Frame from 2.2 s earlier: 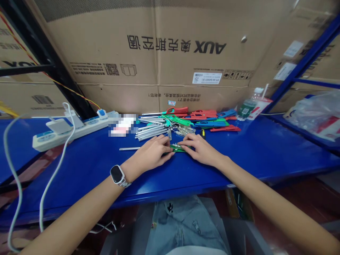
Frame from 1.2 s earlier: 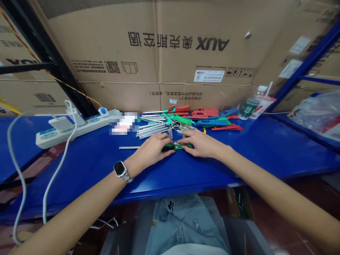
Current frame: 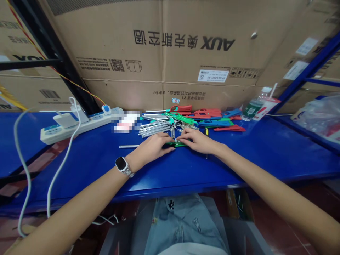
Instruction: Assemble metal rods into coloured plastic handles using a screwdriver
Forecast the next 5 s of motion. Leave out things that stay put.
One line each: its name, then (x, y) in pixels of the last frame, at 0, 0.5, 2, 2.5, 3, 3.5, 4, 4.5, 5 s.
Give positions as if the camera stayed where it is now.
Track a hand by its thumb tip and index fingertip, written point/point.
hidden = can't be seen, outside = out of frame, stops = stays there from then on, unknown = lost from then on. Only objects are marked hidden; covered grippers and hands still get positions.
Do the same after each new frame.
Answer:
green handle shell with metal rod: (177, 144) (177, 144) (176, 144) (177, 144) (177, 144) (172, 144) (167, 146) stops
left hand: (174, 148)/(176, 145) (174, 149)/(174, 141) (174, 149)/(175, 141) (174, 148)/(176, 142) (174, 148)/(176, 141) (164, 144)/(166, 143) (164, 143)/(167, 144) (159, 145)/(163, 144) (157, 143)/(161, 145)
right hand: (180, 140)/(175, 142) (182, 143)/(179, 143) (183, 144)/(180, 143) (182, 145)/(178, 143) (181, 148)/(177, 141) (182, 147)/(178, 141) (169, 142)/(170, 145) (171, 142)/(173, 147) (172, 142)/(172, 146)

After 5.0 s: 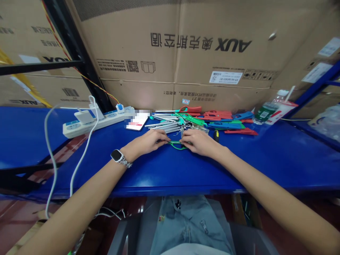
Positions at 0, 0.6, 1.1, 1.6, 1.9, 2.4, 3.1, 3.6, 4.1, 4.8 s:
green handle shell with metal rod: (177, 144) (177, 144) (177, 144) (178, 144) (177, 144) (177, 144) (176, 144) (178, 144) (182, 146) (183, 147)
left hand: (168, 142)/(171, 144) (163, 143)/(169, 142) (167, 142)/(173, 142) (168, 143)/(171, 144) (168, 143)/(169, 145) (168, 143)/(169, 145) (166, 142)/(168, 145) (168, 143)/(172, 143) (180, 142)/(180, 145) (180, 142)/(179, 145)

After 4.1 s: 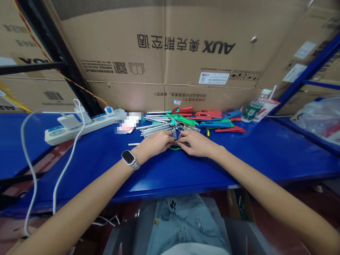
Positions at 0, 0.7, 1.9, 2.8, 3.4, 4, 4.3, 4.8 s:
green handle shell with metal rod: (175, 147) (176, 148) (176, 147) (179, 145) (179, 145) (178, 146) (174, 146) (166, 146)
left hand: (173, 143)/(172, 146) (172, 143)/(171, 146) (169, 149)/(171, 148) (171, 149)/(176, 143) (172, 150)/(176, 143) (171, 149)/(176, 144) (161, 148)/(165, 141) (162, 147)/(163, 148)
right hand: (178, 144)/(176, 146) (179, 142)/(181, 145) (180, 151)/(177, 146) (184, 150)/(180, 144) (181, 151)/(178, 142) (180, 152)/(179, 144) (181, 153)/(179, 144) (167, 148)/(166, 147)

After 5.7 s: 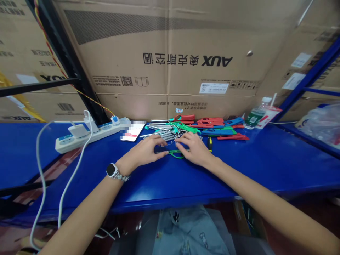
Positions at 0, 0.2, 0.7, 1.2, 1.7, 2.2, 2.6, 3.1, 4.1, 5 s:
green handle shell with metal rod: (176, 153) (184, 153) (184, 153) (184, 153) (184, 153) (184, 153) (184, 153) (184, 153) (184, 153) (181, 154)
small teal plastic trigger: hidden (176, 130) (176, 130) (176, 130) (174, 128) (173, 125) (174, 130) (171, 134) (180, 142) (178, 152)
green handle cover half: (183, 127) (179, 125) (182, 120) (188, 128) hidden hidden hidden (197, 133) stops
left hand: (167, 152)/(167, 148) (171, 135)/(171, 137) (171, 128)/(171, 130) (168, 130)/(168, 133) (168, 132)/(168, 135) (170, 129)/(171, 127) (169, 132)/(170, 132) (162, 135)/(164, 134) (178, 143)/(179, 140) (172, 150)/(175, 154)
right hand: (176, 144)/(174, 142) (184, 128)/(183, 125) (185, 123)/(185, 123) (189, 127)/(188, 127) (175, 130)/(176, 130) (174, 124)/(174, 126) (177, 128)/(177, 130) (172, 136)/(172, 134) (180, 144)/(181, 146) (184, 150)/(185, 147)

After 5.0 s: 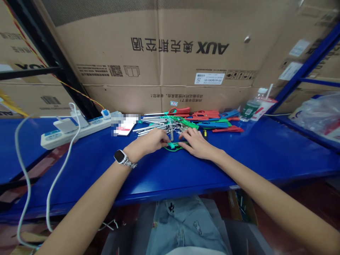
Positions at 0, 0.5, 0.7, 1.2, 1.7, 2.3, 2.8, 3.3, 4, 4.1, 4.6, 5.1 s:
green handle cover half: (190, 125) (190, 125) (190, 125) (190, 125) (190, 125) (190, 125) (190, 125) (190, 125) (190, 125) (190, 125) (189, 124) (183, 116)
left hand: (166, 144)/(170, 147) (169, 145)/(172, 145) (170, 145)/(171, 145) (170, 146)/(171, 145) (169, 147)/(171, 149) (168, 146)/(169, 150) (167, 144)/(169, 150) (167, 144)/(169, 150) (167, 144)/(168, 150) (166, 145)/(168, 149) (169, 135)/(171, 136) (167, 123)/(168, 123)
right hand: (179, 144)/(180, 141) (179, 144)/(179, 142) (179, 144)/(180, 142) (172, 146)/(175, 145) (174, 146)/(175, 144) (175, 144)/(173, 143) (174, 142)/(174, 142) (174, 142)/(174, 144) (173, 143)/(175, 146) (173, 145)/(175, 146) (185, 129)/(183, 126) (184, 120)/(180, 116)

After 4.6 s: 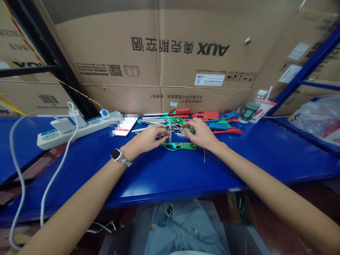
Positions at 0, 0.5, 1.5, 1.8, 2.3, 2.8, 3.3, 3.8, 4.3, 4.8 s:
green handle shell with metal rod: (179, 147) (179, 147) (179, 147) (174, 147) (173, 147) (176, 148) (172, 146) (177, 139) (169, 139) (168, 131)
green handle cover half: (189, 126) (182, 118) (177, 140) (177, 145) (176, 145) (180, 146) (174, 144) (179, 137) (170, 138) hidden
left hand: (168, 136)/(171, 138) (166, 124)/(167, 124) (168, 143)/(170, 136) (157, 136)/(163, 137) (170, 146)/(170, 141) (177, 150)/(174, 145) (175, 152)/(174, 139) (171, 129)/(165, 142) (165, 117)/(173, 127) (179, 124)/(175, 133)
right hand: (185, 130)/(182, 127) (183, 121)/(179, 118) (177, 147)/(175, 140) (176, 151)/(174, 143) (176, 151)/(174, 144) (178, 151)/(175, 146) (177, 148)/(176, 142) (183, 142)/(182, 140) (166, 146)/(167, 138) (179, 114)/(177, 120)

